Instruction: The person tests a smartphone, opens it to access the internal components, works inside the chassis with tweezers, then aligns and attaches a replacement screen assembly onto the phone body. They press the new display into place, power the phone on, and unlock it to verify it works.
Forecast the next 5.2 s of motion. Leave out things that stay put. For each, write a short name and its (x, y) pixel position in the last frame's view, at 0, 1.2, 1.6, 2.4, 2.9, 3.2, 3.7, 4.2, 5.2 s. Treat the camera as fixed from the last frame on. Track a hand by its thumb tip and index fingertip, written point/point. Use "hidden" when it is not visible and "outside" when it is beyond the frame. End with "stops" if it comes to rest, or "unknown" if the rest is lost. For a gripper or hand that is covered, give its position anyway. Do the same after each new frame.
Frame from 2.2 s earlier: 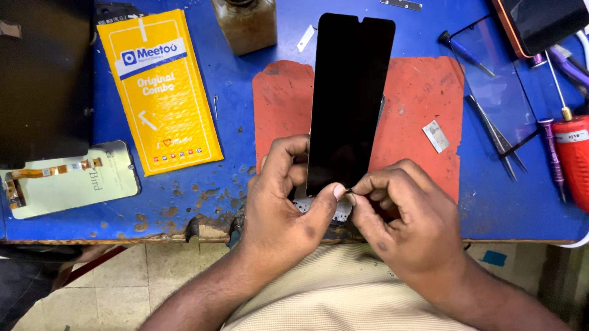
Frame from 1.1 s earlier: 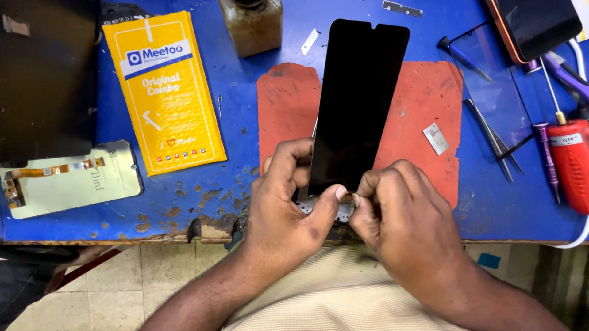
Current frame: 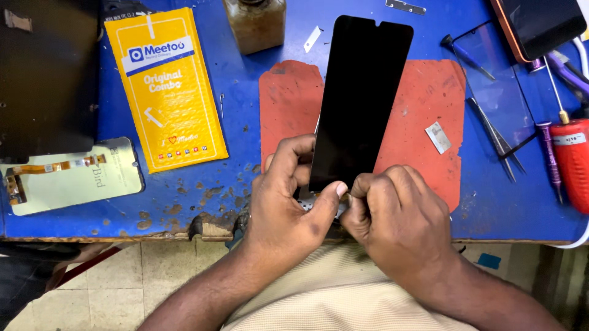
black replacement screen: (359, 106) (363, 103) (369, 110) (385, 119) (384, 118) (384, 115) (357, 111) (336, 106) (339, 104)
left hand: (340, 186)/(322, 142) (337, 185)/(324, 140) (321, 192)/(312, 172) (333, 208)/(329, 198) (333, 206)/(325, 199) (330, 207)/(322, 199) (327, 197)/(298, 124) (334, 179)/(316, 151) (335, 179)/(317, 150)
right hand: (357, 192)/(367, 193) (373, 177)/(373, 139) (364, 179)/(365, 144) (358, 194)/(367, 146) (355, 197)/(364, 151) (359, 191)/(370, 153) (360, 180)/(357, 146) (383, 181)/(396, 147) (372, 186)/(401, 167)

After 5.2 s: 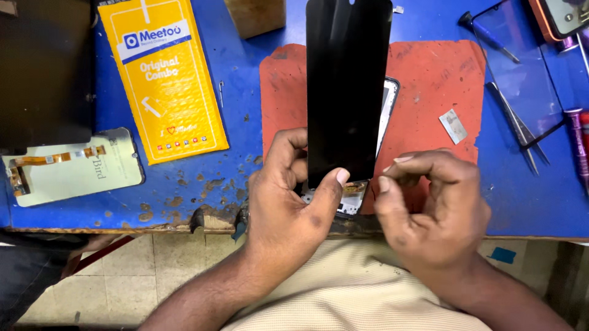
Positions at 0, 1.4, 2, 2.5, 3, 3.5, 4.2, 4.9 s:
black replacement screen: (347, 90) (354, 94) (361, 98) (362, 100) (384, 120) (356, 135) (348, 139) (361, 143)
left hand: (341, 171)/(323, 141) (342, 178)/(327, 146) (344, 182)/(330, 150) (342, 182)/(330, 150) (321, 176)/(328, 144) (282, 198)/(287, 189) (302, 225)/(312, 203) (325, 216)/(321, 185)
right hand: (382, 179)/(413, 158) (361, 195)/(378, 115) (364, 196)/(370, 121) (364, 199)/(370, 129) (400, 134)/(444, 39) (377, 142)/(395, 62) (370, 148)/(375, 71) (374, 127)/(377, 84)

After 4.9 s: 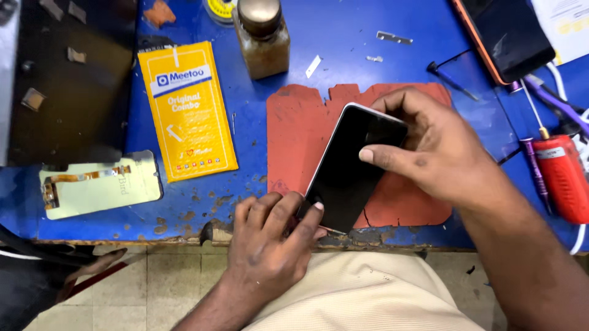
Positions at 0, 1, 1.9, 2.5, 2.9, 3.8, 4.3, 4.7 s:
black replacement screen: (352, 167) (337, 182) (343, 180) (344, 168) (345, 170) (350, 181) (346, 174) (332, 167)
silver-edged phone body: (352, 168) (345, 184) (349, 182) (347, 170) (349, 172) (353, 183) (348, 175) (335, 169)
left hand: (321, 233)/(318, 204) (341, 191)/(340, 169) (350, 184)/(347, 164) (347, 168)/(346, 157) (338, 168)/(340, 151) (336, 172)/(336, 153) (323, 159)/(323, 143) (288, 132)/(307, 116)
right hand: (363, 153)/(364, 118) (375, 214)/(379, 165) (339, 218)/(373, 146) (342, 218)/(385, 132) (348, 217)/(383, 136) (335, 215)/(363, 150) (364, 218)/(386, 134) (380, 195)/(365, 166)

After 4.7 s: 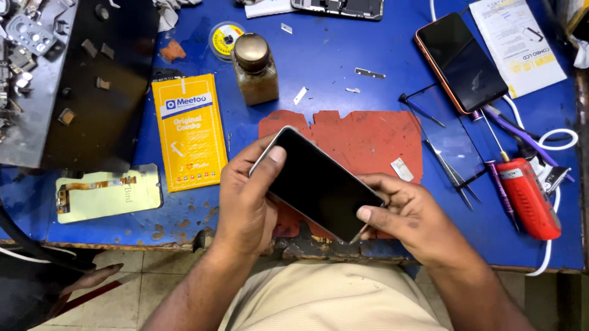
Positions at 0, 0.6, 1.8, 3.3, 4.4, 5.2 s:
black replacement screen: (318, 185) (296, 185) (301, 181) (311, 171) (279, 156) (279, 156)
silver-edged phone body: (318, 185) (296, 185) (301, 181) (311, 171) (279, 156) (279, 156)
smartphone in orange case: (461, 63) (461, 63) (461, 63) (458, 65) (327, 150) (335, 154)
left hand: (277, 152)/(294, 138) (221, 162)/(304, 125) (238, 149)/(309, 131) (289, 166)/(274, 130) (277, 137)/(354, 142) (286, 136)/(362, 150)
right hand: (362, 212)/(350, 185) (338, 234)/(329, 202) (413, 184)/(416, 162) (435, 86)/(482, 30) (355, 262)/(368, 243) (378, 217)/(399, 205)

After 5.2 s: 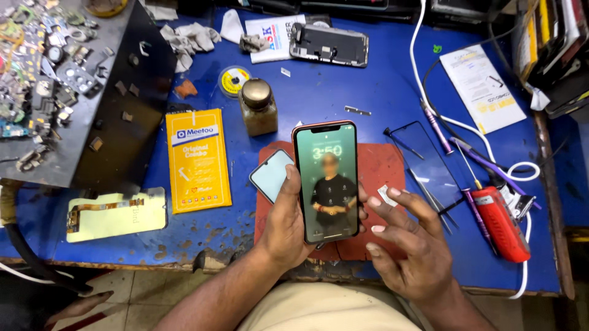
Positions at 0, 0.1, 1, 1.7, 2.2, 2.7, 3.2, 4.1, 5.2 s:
smartphone in orange case: (327, 182) (327, 180) (351, 166) (344, 168) (352, 164) (432, 168) (440, 175) (331, 182) (326, 187)
left hand: (284, 165)/(350, 179) (284, 162)/(350, 176) (305, 155)/(345, 128) (298, 157)/(341, 132) (307, 174)/(347, 141) (283, 192)/(293, 189) (269, 201)/(280, 213) (282, 173)/(344, 156) (283, 174)/(348, 163)
right hand: (366, 240)/(384, 228) (365, 238)/(383, 227) (337, 205)/(387, 139) (329, 217)/(376, 141) (356, 214)/(372, 158) (486, 205)/(408, 161) (496, 214)/(413, 166) (328, 255)/(372, 181) (336, 247)/(360, 232)

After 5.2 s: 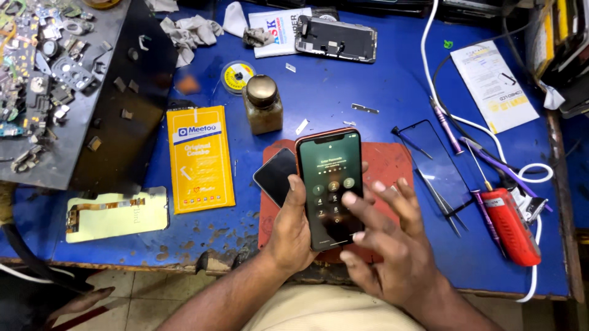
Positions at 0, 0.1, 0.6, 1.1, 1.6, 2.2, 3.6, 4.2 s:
right hand: (340, 249)/(366, 235) (331, 260)/(355, 248) (328, 256)/(355, 237) (359, 246)/(389, 243) (372, 248)/(382, 246) (366, 251)/(379, 249) (348, 243)/(372, 233) (355, 257)/(374, 261)

